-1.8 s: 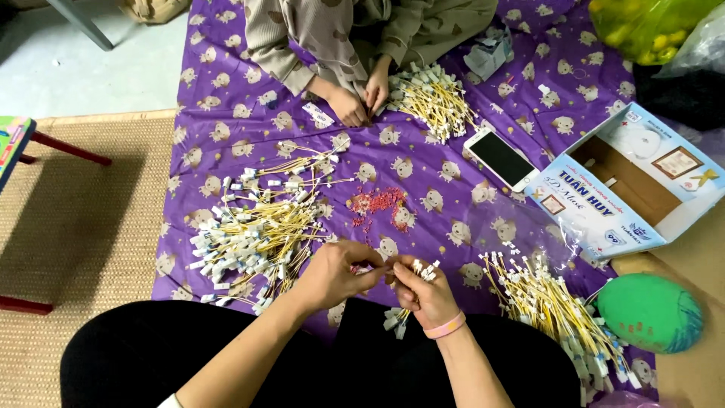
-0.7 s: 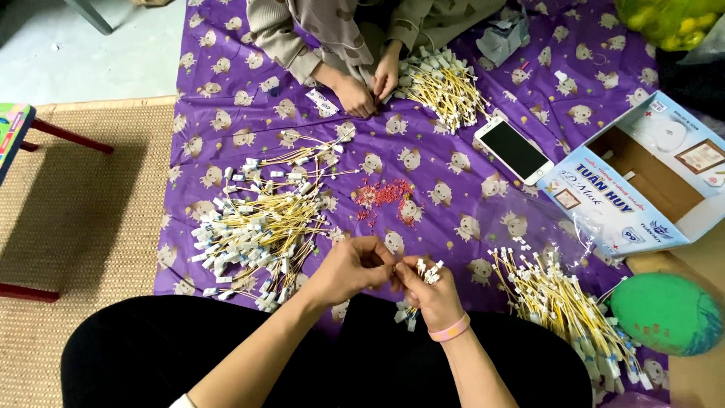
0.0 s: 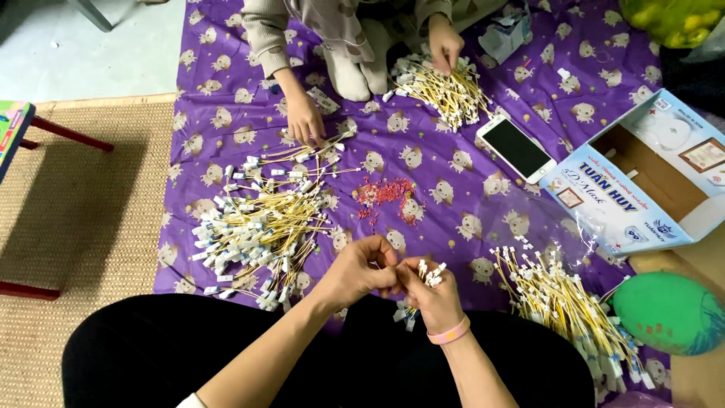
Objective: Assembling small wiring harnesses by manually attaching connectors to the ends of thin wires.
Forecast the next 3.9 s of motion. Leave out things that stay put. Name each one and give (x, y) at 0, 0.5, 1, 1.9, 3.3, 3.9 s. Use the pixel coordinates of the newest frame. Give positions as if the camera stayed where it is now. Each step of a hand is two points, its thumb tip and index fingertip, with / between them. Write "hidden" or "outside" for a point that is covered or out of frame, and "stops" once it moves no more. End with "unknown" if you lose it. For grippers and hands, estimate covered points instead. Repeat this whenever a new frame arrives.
bundle of yellow wires with white connectors: (420, 292) (428, 295) (430, 295) (419, 292) (417, 294) (420, 258)
yellow wire with white connector: hidden hidden hidden hidden (326, 242) (375, 255)
left hand: (396, 279)/(394, 267) (318, 227)/(323, 224) (312, 225)/(312, 225) (313, 227)/(311, 227) (314, 258)/(315, 255) (357, 265)/(350, 275)
right hand: (401, 269)/(396, 269) (431, 249)/(428, 265) (448, 241)/(423, 255) (402, 264)/(392, 261) (398, 267)/(390, 264) (390, 261)/(385, 250)

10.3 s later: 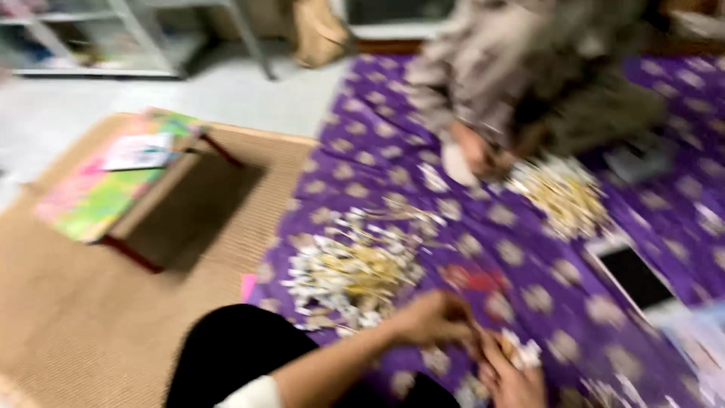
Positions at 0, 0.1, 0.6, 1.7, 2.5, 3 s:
bundle of yellow wires with white connectors: (504, 365) (512, 383) (529, 381) (506, 381) (496, 384) (496, 383)
yellow wire with white connector: hidden hidden (421, 319) (428, 347) (435, 350) (434, 348)
left hand: (473, 342)/(471, 338) (469, 342)/(464, 346) (414, 302)/(408, 302) (422, 305)/(421, 303) (426, 301)/(423, 301) (424, 306)/(418, 304)
right hand: (494, 353)/(488, 345) (499, 354)/(491, 351) (533, 336)/(520, 342) (483, 346)/(479, 348) (479, 349)/(470, 349) (478, 348)/(468, 350)

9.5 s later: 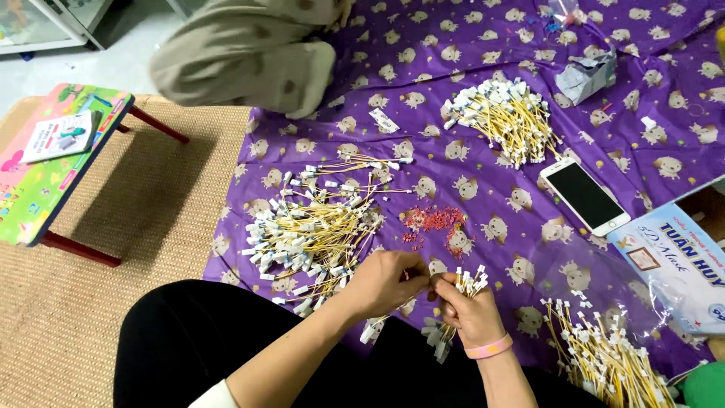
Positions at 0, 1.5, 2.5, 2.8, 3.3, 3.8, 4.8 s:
left hand: (422, 283)/(422, 280) (422, 288)/(430, 286) (425, 298)/(423, 288) (425, 289)/(428, 288) (423, 294)/(429, 288) (423, 293)/(431, 284) (438, 283)/(428, 284)

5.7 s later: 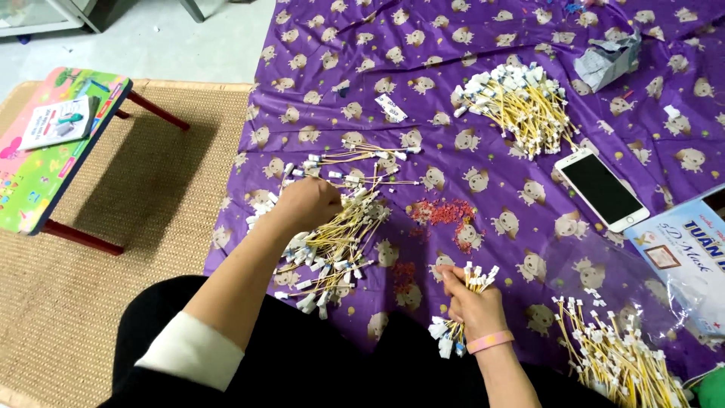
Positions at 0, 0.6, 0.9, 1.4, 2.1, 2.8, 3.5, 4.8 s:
bundle of yellow wires with white connectors: (466, 306) (494, 315) (491, 319) (479, 310) (484, 315) (482, 315) (478, 313) (490, 308)
yellow wire with white connector: hidden (436, 285) (431, 295) (454, 284) (450, 286) hidden hidden hidden
left hand: (337, 208)/(337, 208) (422, 254)/(423, 250) (422, 261)/(422, 261) (455, 274)/(458, 275) (449, 285)/(454, 277) (447, 290)/(454, 285) (455, 294)/(450, 284) (410, 245)/(406, 252)
right hand: (446, 276)/(441, 268) (474, 283)/(464, 287) (468, 295)/(457, 292) (465, 281)/(458, 280) (469, 286)/(455, 281) (462, 283)/(451, 290) (454, 288)/(444, 288) (478, 273)/(474, 255)

